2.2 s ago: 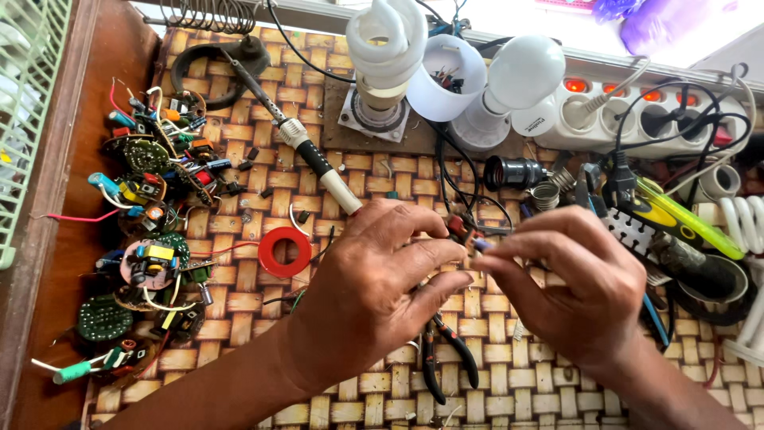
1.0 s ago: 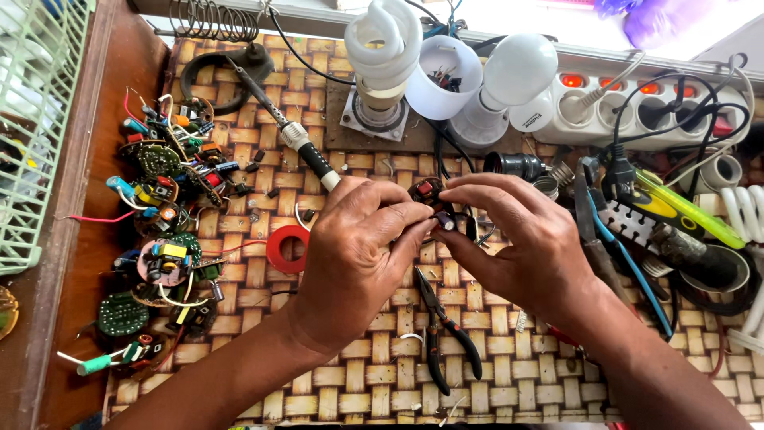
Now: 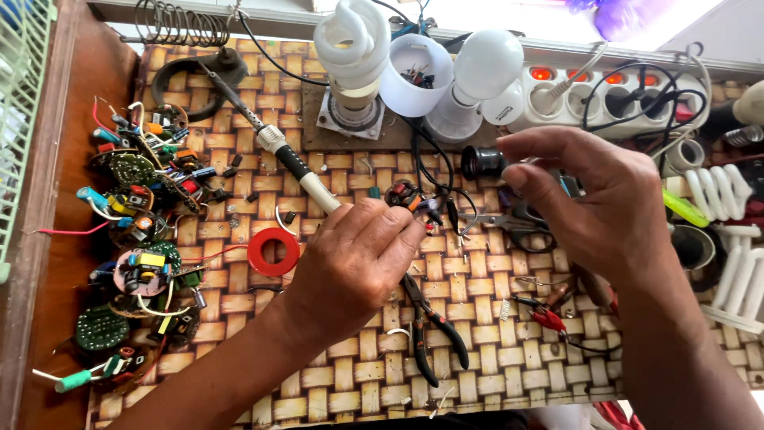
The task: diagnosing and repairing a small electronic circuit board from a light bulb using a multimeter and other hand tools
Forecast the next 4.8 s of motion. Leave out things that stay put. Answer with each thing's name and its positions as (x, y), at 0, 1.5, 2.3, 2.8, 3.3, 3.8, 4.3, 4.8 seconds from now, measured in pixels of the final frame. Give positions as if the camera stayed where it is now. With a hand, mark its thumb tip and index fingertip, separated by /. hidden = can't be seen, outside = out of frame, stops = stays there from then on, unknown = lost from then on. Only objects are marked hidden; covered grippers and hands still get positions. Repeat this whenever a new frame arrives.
small round circuit board with purple capacitor: (406, 198) (504, 174) (506, 179) (506, 177) (504, 177) (497, 176) (488, 171) (472, 177)
black power plug with cord: hidden hidden hidden (607, 118) (625, 97) (611, 96) (603, 97) (592, 103)
red alligator clip: (429, 226) hidden hidden hidden hidden hidden (485, 209) (469, 213)
left hand: (415, 234)/(418, 222) (503, 195)/(500, 194) (506, 199)/(503, 196) (508, 196)/(502, 196) (505, 199)/(501, 198) (499, 199)/(497, 197) (483, 191)/(485, 184) (469, 191)/(466, 185)
right hand: (504, 172)/(503, 146) (606, 136)/(611, 132) (577, 132)/(591, 156) (586, 127)/(589, 130) (637, 85)/(627, 87) (614, 87)/(612, 83) (607, 90)/(609, 85) (594, 97)/(595, 96)

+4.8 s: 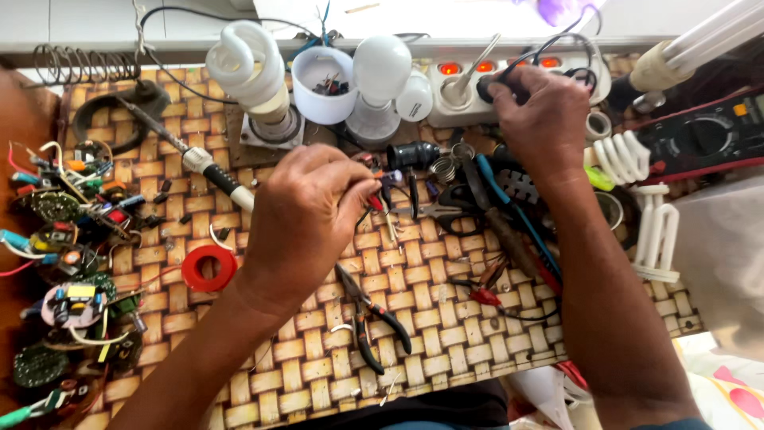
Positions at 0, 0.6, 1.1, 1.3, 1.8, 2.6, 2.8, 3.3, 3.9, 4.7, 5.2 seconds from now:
small round circuit board with purple capacitor: (372, 168) (327, 162) (326, 167) (321, 163) (322, 159) (343, 177) stops
short white wire piece: (390, 227) (390, 227) (399, 207) (395, 197) (421, 172) (394, 158) (394, 161) (398, 167) (383, 141) (369, 159) (367, 161)
red alligator clip: (376, 202) (334, 191) (332, 194) (329, 193) (328, 190) (351, 207) stops
left hand: (374, 182)/(367, 177) (328, 166)/(319, 168) (324, 169)/(320, 174) (318, 167)/(314, 172) (318, 163)/(313, 165) (351, 191)/(343, 189) (350, 191)/(343, 190) (350, 192)/(344, 192) (349, 193)/(346, 192) (344, 187)/(341, 190) (344, 187)/(341, 190)
right hand: (493, 82)/(495, 81) (407, 222)/(384, 222) (415, 225)/(386, 214) (394, 206)/(387, 211) (420, 173)/(410, 174) (406, 148)/(395, 148) (409, 148)/(394, 152) (412, 151)/(400, 159) (389, 134)/(382, 131) (378, 127)/(362, 149) (382, 123)/(359, 149)

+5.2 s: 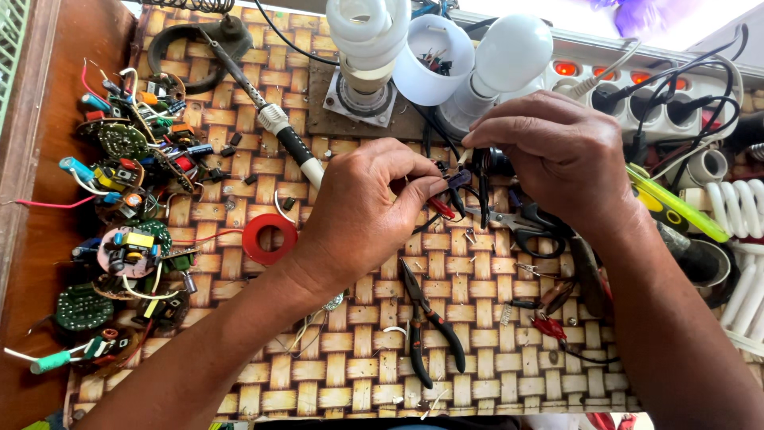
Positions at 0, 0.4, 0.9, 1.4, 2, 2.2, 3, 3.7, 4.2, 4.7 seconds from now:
right hand: (505, 117)/(471, 142) (515, 120)/(470, 148) (518, 115)/(475, 146) (520, 114)/(477, 142) (509, 118)/(472, 147) (502, 120)/(472, 146) (483, 127)/(473, 137) (480, 128)/(470, 134) (483, 130)/(468, 138) (485, 133)/(467, 139)

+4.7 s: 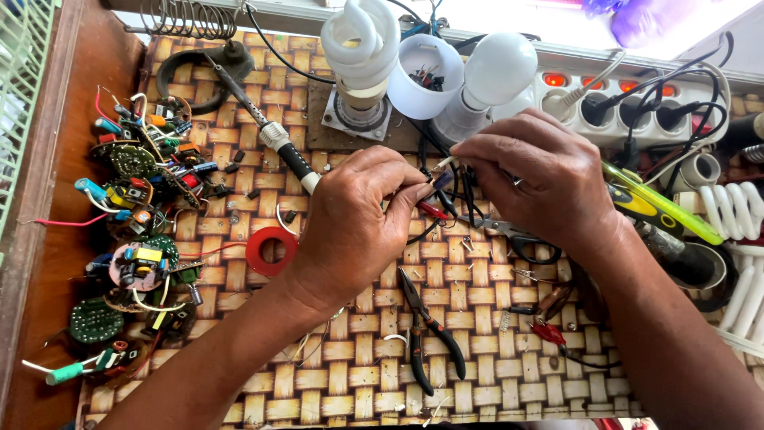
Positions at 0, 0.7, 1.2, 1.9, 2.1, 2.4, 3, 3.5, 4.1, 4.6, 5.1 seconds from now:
small round circuit board with purple capacitor: (433, 178) (432, 179) (433, 178) (437, 176) (438, 178) (439, 179) (443, 181) (493, 191) (518, 200) (478, 194) (461, 198)
black power plug with cord: (597, 109) (597, 109) (597, 109) (597, 109) (597, 109) (597, 109) (597, 109) (600, 110) (642, 98) (637, 141) (632, 190)
short white wire piece: (444, 162) (442, 164) (443, 163) (494, 185) (497, 196) (500, 212) (494, 217) hidden hidden hidden hidden
red alligator clip: (432, 211) (431, 212) (432, 212) (434, 207) (438, 210) (437, 209) (442, 212) hidden hidden (477, 227) (467, 229)
black-handled scissors: (514, 234) (514, 234) (514, 234) (514, 234) (514, 234) (514, 234) (527, 213) (548, 225) (548, 225) (548, 225) hidden
left hand: (424, 183)/(422, 189) (424, 182)/(418, 192) (425, 182)/(419, 193) (431, 177)/(426, 183) (433, 180)/(429, 184) (433, 180)/(430, 183) (435, 183)/(432, 190) (498, 202)/(493, 200) (516, 199)/(513, 199) (475, 213)/(473, 208) (463, 212)/(458, 213)
right hand: (473, 146)/(457, 152) (468, 151)/(456, 153) (469, 152)/(455, 155) (514, 170)/(502, 168) (513, 194)/(498, 198) (531, 195)/(517, 195) (535, 219)/(531, 202) (594, 128)/(596, 114) (643, 100)/(630, 91) (608, 144)/(617, 145) (493, 243)/(504, 207)

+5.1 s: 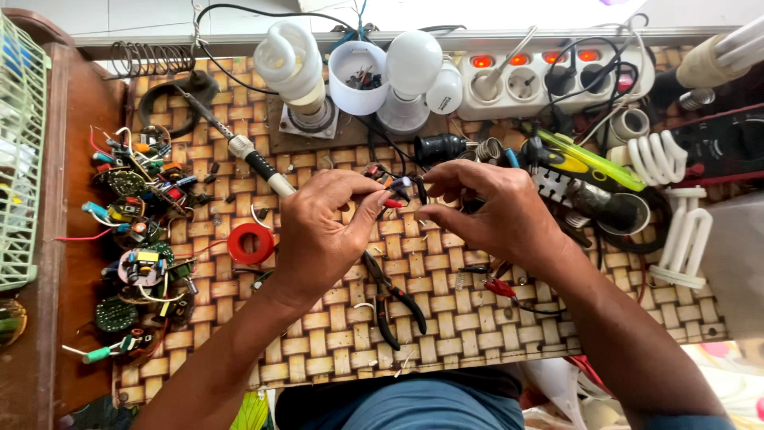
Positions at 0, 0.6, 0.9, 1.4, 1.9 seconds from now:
black alligator clip: (421, 191) (423, 184) (426, 191) (422, 212) hidden
left hand: (387, 191)/(384, 191) (385, 192)/(383, 192) (370, 184)/(371, 189) (365, 182)/(367, 188) (382, 194)/(380, 193)
right hand: (420, 213)/(425, 182) (428, 195)/(425, 183) (427, 194)/(427, 188) (417, 218)/(416, 193) (406, 215)/(404, 197)

